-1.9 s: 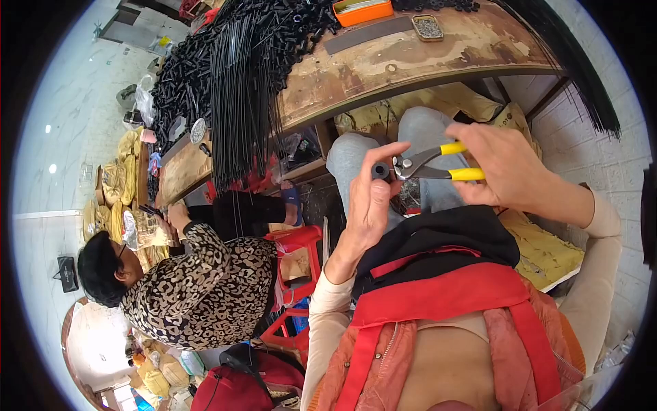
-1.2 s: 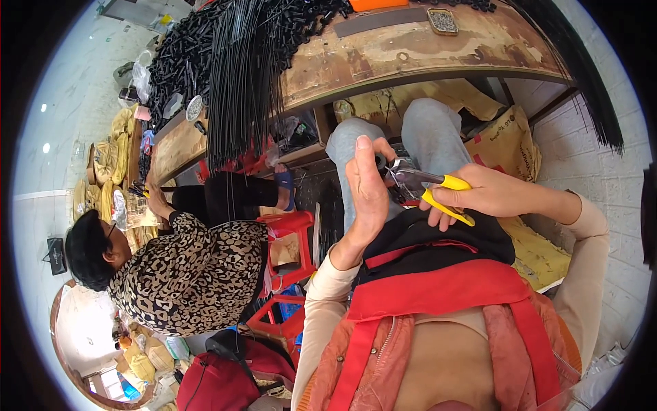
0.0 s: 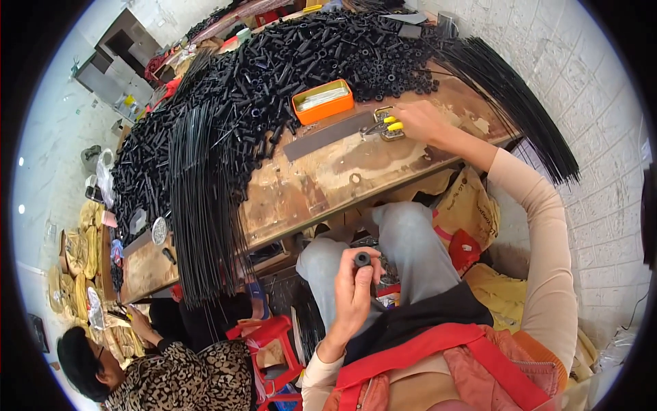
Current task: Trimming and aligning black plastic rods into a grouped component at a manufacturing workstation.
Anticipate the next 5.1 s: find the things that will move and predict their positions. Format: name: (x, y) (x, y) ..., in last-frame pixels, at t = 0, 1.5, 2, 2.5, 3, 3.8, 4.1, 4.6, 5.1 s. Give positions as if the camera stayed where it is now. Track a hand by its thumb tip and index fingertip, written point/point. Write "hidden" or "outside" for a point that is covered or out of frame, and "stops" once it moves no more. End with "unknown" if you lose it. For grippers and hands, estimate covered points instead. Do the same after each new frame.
yellow-handled cutting pliers: (385, 125) (422, 174) (454, 243) (450, 246) (437, 252) (429, 271) (427, 249) (390, 221) (413, 276)
black rod assembly with tubular hub: (363, 263) (354, 277) (394, 281) (394, 285) (382, 288) (371, 286) (371, 285) (362, 282) (368, 287)
left hand: (367, 264)/(373, 254) (341, 279)/(353, 248) (385, 277)/(405, 245) (384, 281)/(407, 249) (370, 285)/(396, 252) (361, 284)/(380, 244) (355, 281)/(376, 235) (343, 278)/(362, 232) (346, 283)/(379, 276)
right hand: (405, 121)/(397, 116) (398, 218)/(392, 210) (421, 271)/(423, 265) (421, 270)/(421, 267) (410, 272)/(407, 270) (398, 278)/(396, 275) (393, 281)/(389, 269) (379, 276)/(375, 260) (422, 301)/(403, 278)

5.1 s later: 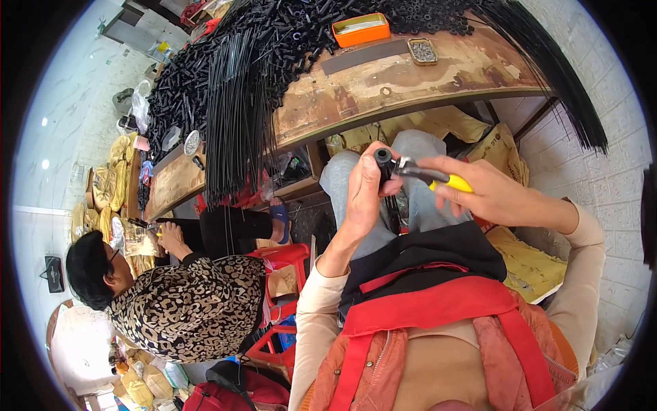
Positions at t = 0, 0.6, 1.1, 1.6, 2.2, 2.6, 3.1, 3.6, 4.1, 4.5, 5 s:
yellow-handled cutting pliers: (431, 175) (431, 183) (457, 176) (486, 63) (481, 65) (486, 61) stops
black rod assembly with tubular hub: (385, 169) (380, 175) (399, 172) (195, 239) hidden hidden hidden hidden hidden hidden hidden
small bunch of thin black rods: hidden hidden hidden hidden hidden hidden hidden (555, 55) (545, 36) outside outside
left hand: (364, 155)/(397, 164) (367, 164)/(390, 174) (390, 161)/(413, 167) (77, 161)/(99, 143) (327, 242)/(320, 231) (334, 226)/(333, 221) (338, 228)/(339, 224) (341, 230)/(341, 226) (342, 234)/(341, 229) (338, 233)/(335, 228) (411, 87)/(411, 66)
right hand: (437, 191)/(421, 170) (435, 191)/(442, 209) (457, 194)/(445, 192) (469, 68)/(472, 66) (496, 70)/(492, 64) (525, 64)/(530, 62) (550, 59)/(551, 59) (549, 54)/(551, 51) (547, 38)/(549, 43) outside/(535, 2) outside

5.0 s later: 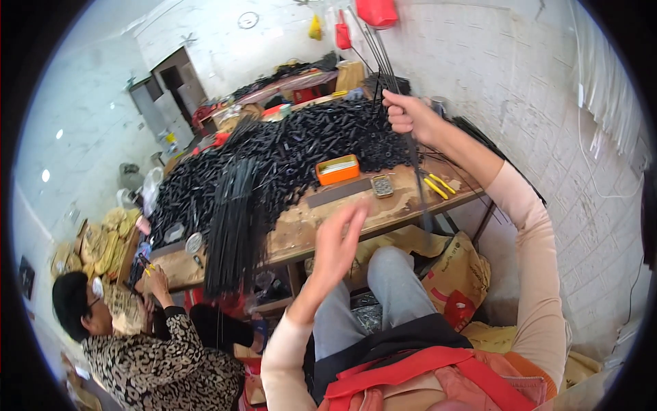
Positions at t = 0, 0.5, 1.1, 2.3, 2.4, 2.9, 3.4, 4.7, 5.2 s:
small bunch of thin black rods: (400, 113) (309, 218) (326, 233) (325, 229) (323, 229) (328, 229) (333, 223) (325, 198) (325, 207)
left hand: (365, 216)/(367, 201) (321, 245)/(331, 246) (338, 258)/(351, 246) (330, 227)/(335, 223) (331, 230)/(335, 223) (321, 224)/(343, 223) (315, 198)/(335, 200) (337, 217)/(339, 201) (329, 199)/(330, 190)
right hand: (387, 95)/(387, 107) (334, 126)/(324, 136) (400, 129)/(400, 133) (348, 245)/(357, 247) (344, 209)/(351, 215) (312, 195)/(301, 197) (340, 260)/(333, 260) (339, 162)/(338, 160) (361, 193)/(333, 184)

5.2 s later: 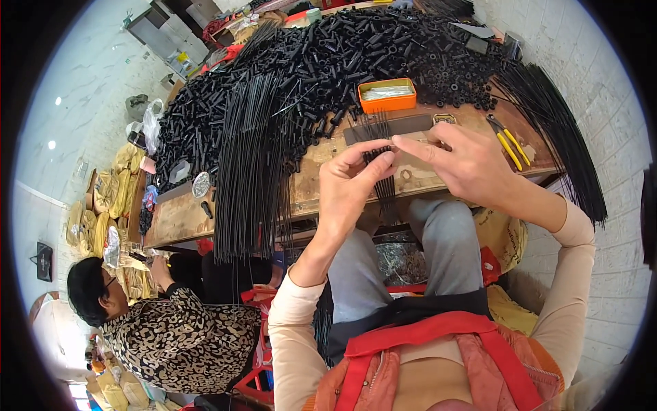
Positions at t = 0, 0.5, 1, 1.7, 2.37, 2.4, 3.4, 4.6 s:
thin silver wire: (396, 142) (397, 146) (394, 145) (392, 156) (386, 152) (385, 152) (394, 210) (376, 214)
left hand: (388, 157)/(390, 142) (382, 156)/(386, 143) (382, 155)/(387, 143) (387, 163)/(390, 148) (380, 162)/(382, 146) (381, 163)/(382, 146) (396, 211)/(400, 171) (398, 209)/(403, 168)
right hand: (437, 157)/(400, 141) (435, 163)/(407, 134) (430, 166)/(405, 138) (421, 168)/(405, 148) (424, 158)/(408, 145) (424, 159)/(407, 147) (391, 91)/(388, 91) (391, 114)/(388, 110)

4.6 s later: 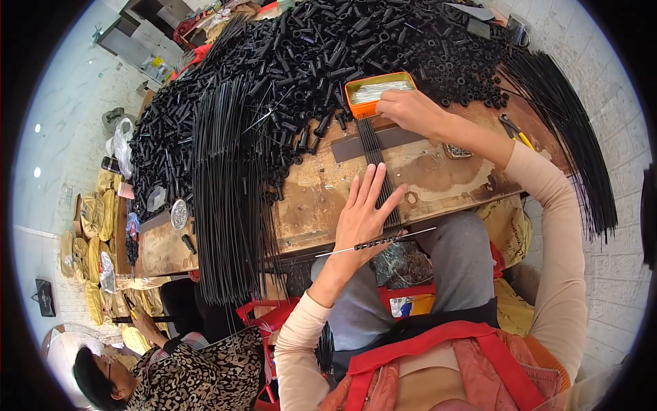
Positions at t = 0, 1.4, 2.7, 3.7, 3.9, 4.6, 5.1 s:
small bunch of thin black rods: (381, 182) (393, 232) (395, 233) (392, 236) (391, 216) (371, 203) (473, 284)
thin silver wire: (377, 242) (393, 367) (390, 368) (392, 356) (396, 294) hidden hidden
thin silver wire: (368, 116) (371, 130) (375, 131) (386, 131) (394, 131) hidden hidden
left hand: (401, 232)/(406, 186) (377, 230)/(408, 202) (394, 231)/(407, 203) (359, 256)/(373, 208) (378, 192)/(384, 161) (399, 273)/(401, 276) (444, 281)/(445, 253)
right hand: (387, 115)/(383, 111) (400, 124)/(387, 121) (406, 123)/(399, 118) (410, 203)/(370, 157) (413, 284)/(376, 250) (508, 341)/(626, 156) (528, 127)/(484, 191)

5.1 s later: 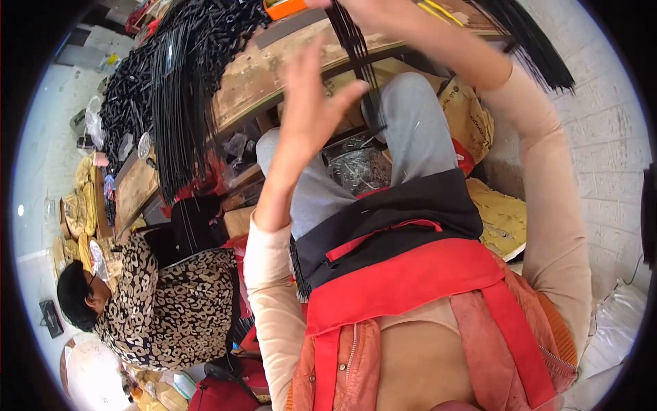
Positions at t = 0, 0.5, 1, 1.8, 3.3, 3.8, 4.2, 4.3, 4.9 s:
small bunch of thin black rods: (354, 46) (360, 123) (345, 119) (340, 117) (386, 216) (388, 222) (397, 228) stops
thin silver wire: hidden hidden (332, 110) (327, 110) (318, 135) (327, 135) (332, 139) (333, 139) (337, 138)
thin silver wire: hidden hidden (328, 98) (324, 94) (307, 138) (312, 135) (321, 143) (322, 143) (328, 142)
black plastic tubular pieces: hidden hidden hidden (242, 47) (258, 163) (276, 166) (281, 172) (282, 171) (285, 169)
left hand: (348, 80)/(329, 43) (382, 191)/(383, 179) (248, 37)/(243, 35) (237, 57)/(232, 58) (252, 145)/(255, 141) (280, 153)/(287, 145) (288, 157)/(281, 139) (288, 158)/(280, 141) (296, 157)/(296, 143)
right hand: outside (355, 132)/(354, 148) (335, 116)/(332, 116) (328, 115)/(329, 118) (325, 171)/(326, 168) (329, 172)/(329, 166) (337, 178)/(337, 174) (337, 180)/(337, 175) (342, 180)/(342, 176)

